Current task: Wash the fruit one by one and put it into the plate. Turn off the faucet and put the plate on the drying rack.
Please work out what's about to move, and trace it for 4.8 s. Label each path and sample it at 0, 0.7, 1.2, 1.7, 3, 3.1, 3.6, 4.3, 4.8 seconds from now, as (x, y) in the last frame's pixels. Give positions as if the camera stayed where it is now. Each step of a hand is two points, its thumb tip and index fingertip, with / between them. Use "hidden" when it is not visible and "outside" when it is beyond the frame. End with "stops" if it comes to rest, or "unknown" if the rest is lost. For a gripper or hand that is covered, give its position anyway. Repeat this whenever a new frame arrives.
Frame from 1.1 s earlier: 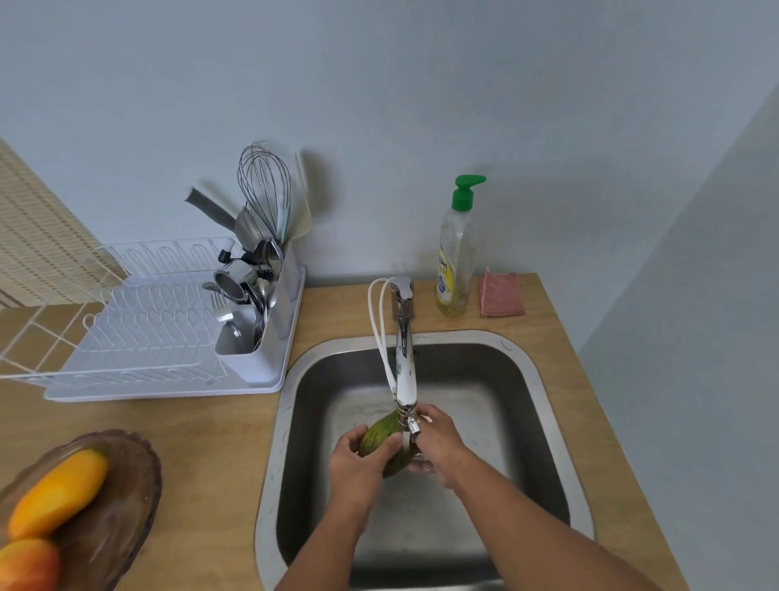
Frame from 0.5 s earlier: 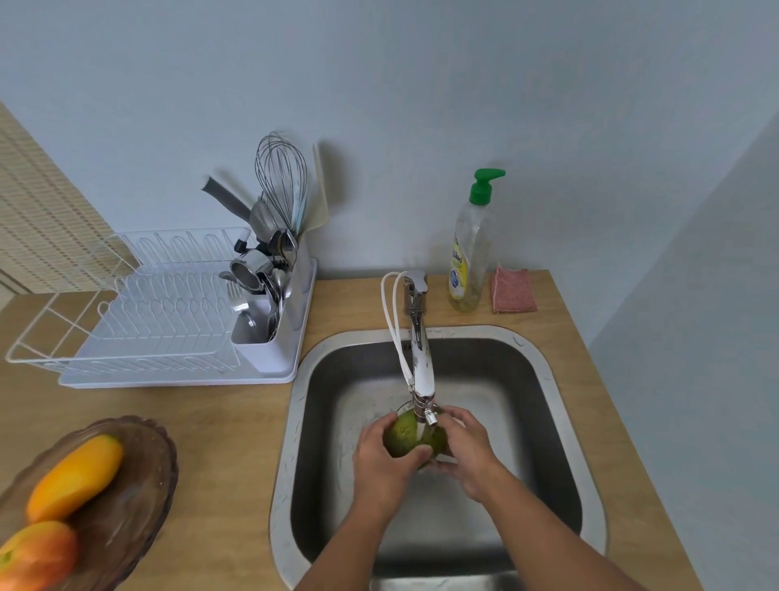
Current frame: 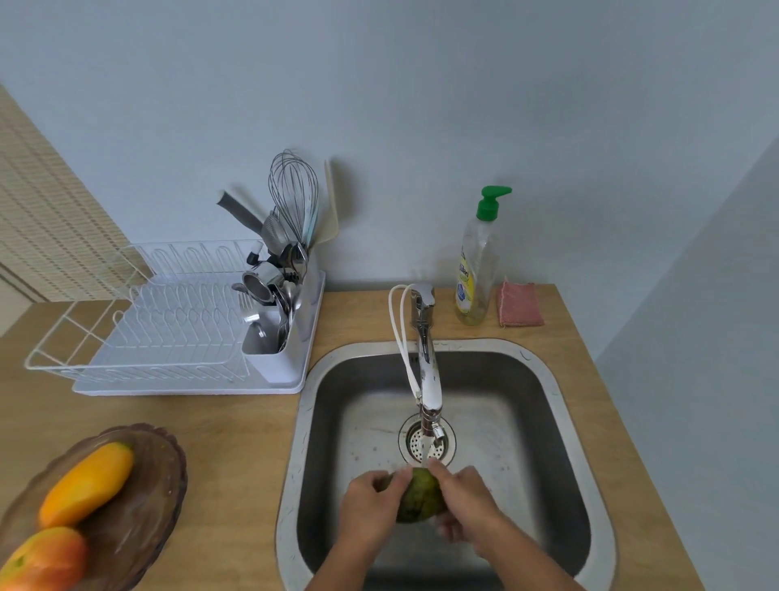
green mango: (417, 495) (130, 497) (126, 510) (134, 497) (124, 518) stops
brown glass plate: (95, 514) (95, 514) (95, 514) (95, 514) (95, 514) (95, 514) (95, 514) (109, 518) (114, 517)
left hand: (413, 463)/(401, 482) (143, 534)/(72, 510) (132, 541)/(71, 527) (148, 528)/(123, 508) (391, 438)/(385, 423) (391, 443)/(384, 428) (339, 437)/(338, 426) outside outside
right hand: (430, 456)/(440, 485) (120, 464)/(144, 439) (126, 475)/(143, 483) (209, 466)/(203, 456) (452, 369)/(442, 311) (461, 400)/(456, 366) (391, 452)/(391, 456) (149, 477)/(166, 453) (166, 471)/(168, 447)

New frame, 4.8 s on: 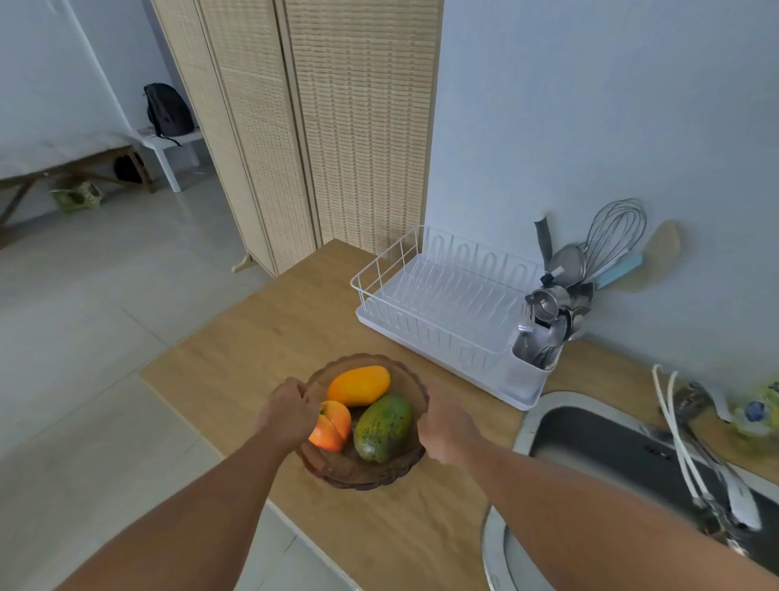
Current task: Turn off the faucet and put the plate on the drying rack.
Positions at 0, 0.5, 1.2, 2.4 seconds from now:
green mango: (383, 428) (404, 398) (484, 288) (482, 274)
brown glass plate: (362, 420) (378, 392) (459, 282) (464, 268)
left hand: (315, 394)/(307, 395) (321, 363)/(323, 367) (392, 271)/(409, 276) (422, 262)/(414, 251)
right hand: (423, 413)/(423, 395) (450, 373)/(446, 370) (531, 277)/(526, 270) (516, 266)/(515, 261)

